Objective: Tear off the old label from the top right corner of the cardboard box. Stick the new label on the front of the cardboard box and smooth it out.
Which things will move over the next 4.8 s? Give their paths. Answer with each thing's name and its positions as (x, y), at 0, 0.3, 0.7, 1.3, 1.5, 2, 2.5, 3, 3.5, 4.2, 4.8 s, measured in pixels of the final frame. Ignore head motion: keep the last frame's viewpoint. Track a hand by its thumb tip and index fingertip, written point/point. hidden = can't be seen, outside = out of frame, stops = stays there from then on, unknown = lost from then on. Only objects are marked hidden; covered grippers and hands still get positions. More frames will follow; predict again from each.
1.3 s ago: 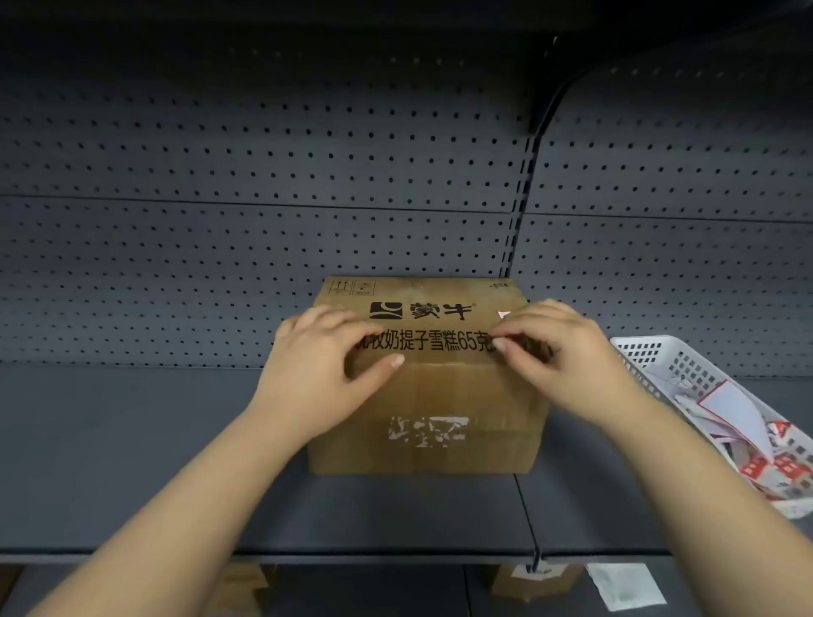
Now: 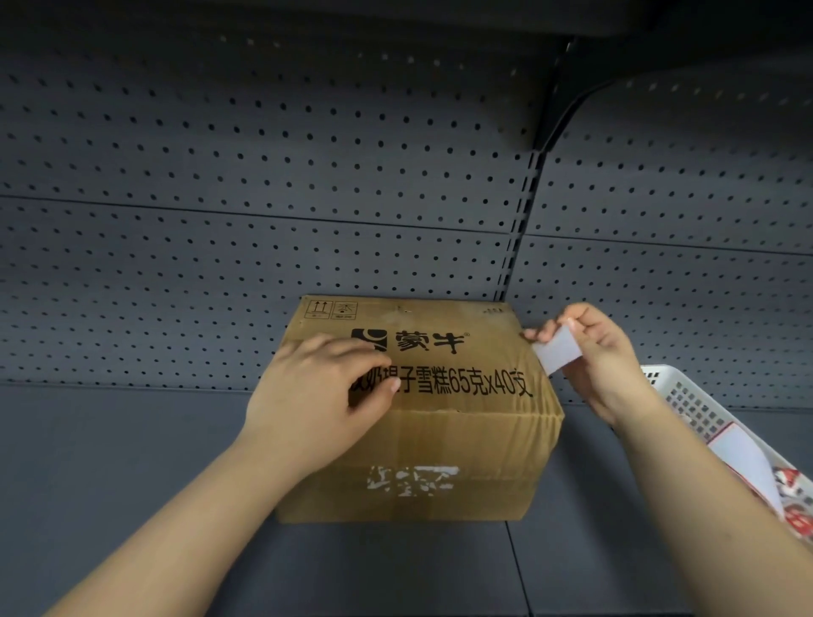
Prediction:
red and white sticker label: (556, 349) (576, 374) (592, 493) (417, 569) (410, 541) (414, 500) (414, 490) (407, 489) stops
left hand: (396, 380)/(390, 368) (396, 380)/(391, 366) (416, 430)/(423, 413) (408, 525)/(384, 542) (389, 505)/(378, 522) (384, 477)/(367, 497) (386, 469)/(367, 487) (297, 465)/(306, 504) (354, 544)/(345, 462) (395, 579)/(388, 484) (360, 582)/(359, 493)
right hand: (565, 313)/(559, 325) (567, 349)/(579, 350) (588, 439)/(621, 439) (430, 563)/(437, 509) (440, 524)/(448, 556) (445, 482)/(452, 492) (441, 478)/(450, 485) (499, 474)/(511, 516) (487, 520)/(485, 456) (432, 545)/(421, 480) (474, 542)/(458, 480)

